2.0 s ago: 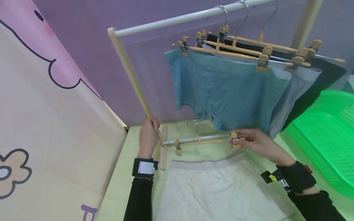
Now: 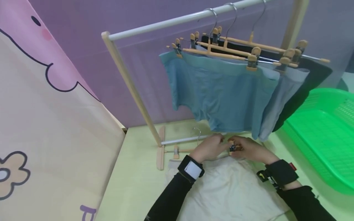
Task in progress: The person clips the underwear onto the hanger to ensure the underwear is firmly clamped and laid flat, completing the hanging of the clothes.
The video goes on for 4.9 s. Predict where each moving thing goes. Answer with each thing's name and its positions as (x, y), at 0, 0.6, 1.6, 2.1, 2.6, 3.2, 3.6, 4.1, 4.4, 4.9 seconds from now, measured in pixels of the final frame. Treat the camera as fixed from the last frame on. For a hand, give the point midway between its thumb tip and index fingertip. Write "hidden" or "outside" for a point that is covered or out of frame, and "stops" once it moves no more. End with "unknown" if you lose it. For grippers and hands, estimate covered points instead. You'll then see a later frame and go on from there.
wooden clip hanger: (199, 150) (200, 151) (200, 149) (200, 150) (201, 152) (206, 149) (204, 150) (204, 151) (203, 152) (207, 150)
left hand: (228, 147) (233, 146) (234, 140) (233, 142) (229, 143) (206, 144) (184, 154) (181, 159) (181, 159) (183, 156)
right hand: (229, 149) (232, 150) (241, 153) (237, 151) (239, 148) (240, 148) (240, 148) (232, 138) (203, 148) (176, 151)

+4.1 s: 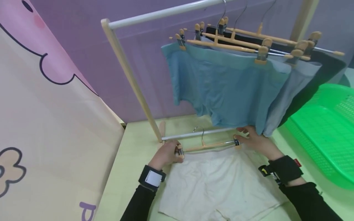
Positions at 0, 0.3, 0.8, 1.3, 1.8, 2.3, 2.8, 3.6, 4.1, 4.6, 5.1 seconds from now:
wooden clip hanger: (206, 147) (205, 148) (209, 146) (215, 146) (216, 144) (215, 142) (215, 143) (208, 144) (211, 145) (210, 145) (208, 145)
left hand: (183, 155) (183, 155) (185, 153) (187, 150) (186, 153) (186, 150) (183, 147) (182, 145) (180, 148) (177, 147) (175, 147)
right hand: (235, 134) (205, 144) (177, 147) (183, 147) (186, 139) (187, 136) (186, 138) (207, 136) (239, 146) (240, 147) (236, 146)

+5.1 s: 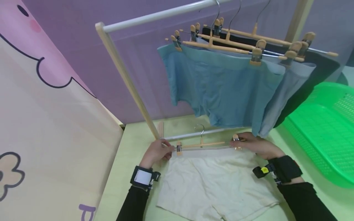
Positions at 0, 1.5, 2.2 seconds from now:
cream white underwear: (213, 184) (215, 184) (213, 163)
wooden clip hanger: (206, 145) (201, 147) (205, 128)
left hand: (173, 148) (153, 113) (153, 115)
right hand: (233, 145) (226, 144) (232, 130)

